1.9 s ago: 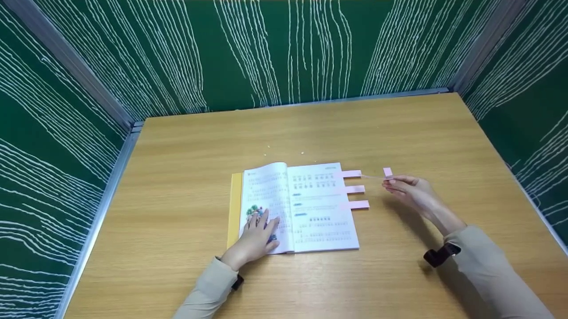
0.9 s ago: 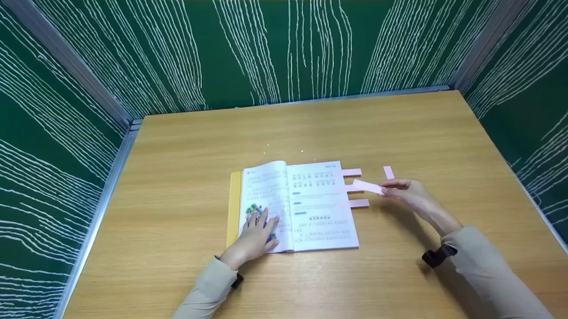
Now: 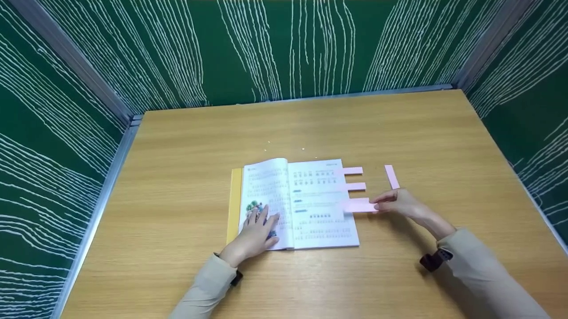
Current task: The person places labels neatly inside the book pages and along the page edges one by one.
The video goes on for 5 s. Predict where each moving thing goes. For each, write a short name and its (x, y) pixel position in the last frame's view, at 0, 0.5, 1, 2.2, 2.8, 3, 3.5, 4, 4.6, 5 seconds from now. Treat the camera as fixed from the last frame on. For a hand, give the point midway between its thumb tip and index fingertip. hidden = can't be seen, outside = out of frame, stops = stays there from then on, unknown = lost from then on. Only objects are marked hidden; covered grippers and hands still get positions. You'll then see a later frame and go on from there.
pink sticky label strip: (359, 207) (358, 215) stops
right hand: (384, 204) (382, 208) (381, 211) (372, 213) (362, 230) stops

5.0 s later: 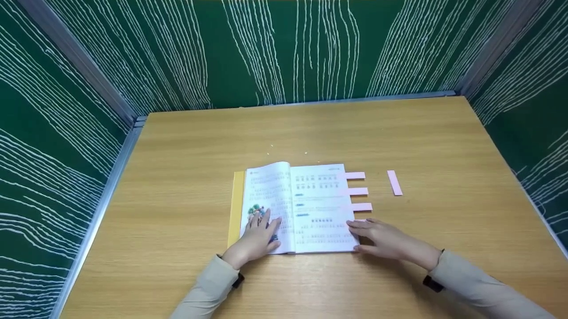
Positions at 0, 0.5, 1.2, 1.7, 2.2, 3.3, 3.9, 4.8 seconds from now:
right hand: (362, 236) (363, 208) (365, 171) (360, 162) (354, 161) (351, 163) (351, 162) (360, 154)

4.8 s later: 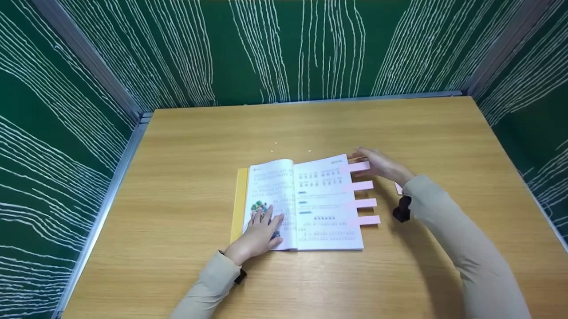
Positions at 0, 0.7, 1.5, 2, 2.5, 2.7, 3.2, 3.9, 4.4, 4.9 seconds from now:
right hand: (363, 152) (364, 159) (349, 173) (321, 182) (310, 198) (307, 202) (304, 209) (303, 216) (302, 218) unknown

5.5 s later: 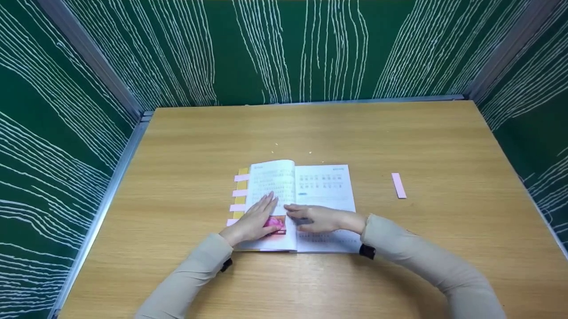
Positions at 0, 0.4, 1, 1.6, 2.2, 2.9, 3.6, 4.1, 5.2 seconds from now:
right hand: (303, 219) (311, 213) (351, 194) (390, 185) (407, 186) (412, 188) (410, 189) (411, 189) (414, 180)

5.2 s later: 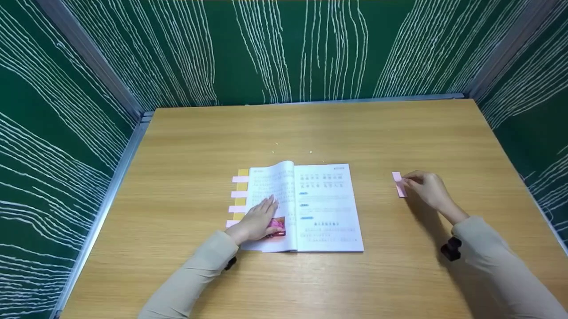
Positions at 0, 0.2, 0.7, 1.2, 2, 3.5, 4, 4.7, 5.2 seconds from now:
pink sticky label strip: (400, 180) (401, 179) (403, 178) (409, 176) (412, 174) (392, 170) (379, 170) (370, 170) (363, 173)
right hand: (415, 178) (417, 176) (423, 174) (428, 173) (436, 173) (416, 171) (405, 173) (393, 172) (385, 172)

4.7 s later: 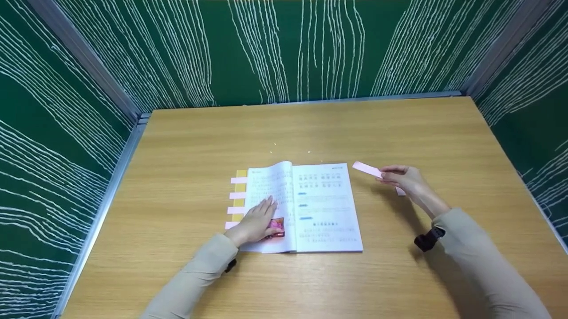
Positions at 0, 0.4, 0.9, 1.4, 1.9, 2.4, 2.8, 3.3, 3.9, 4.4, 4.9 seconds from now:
pink sticky label strip: (368, 169) (361, 172) (356, 175) stops
right hand: (392, 171) (384, 171) (381, 170) (378, 171) (377, 172) (376, 172) (378, 169) (370, 177) (357, 186) (351, 188) (348, 188)

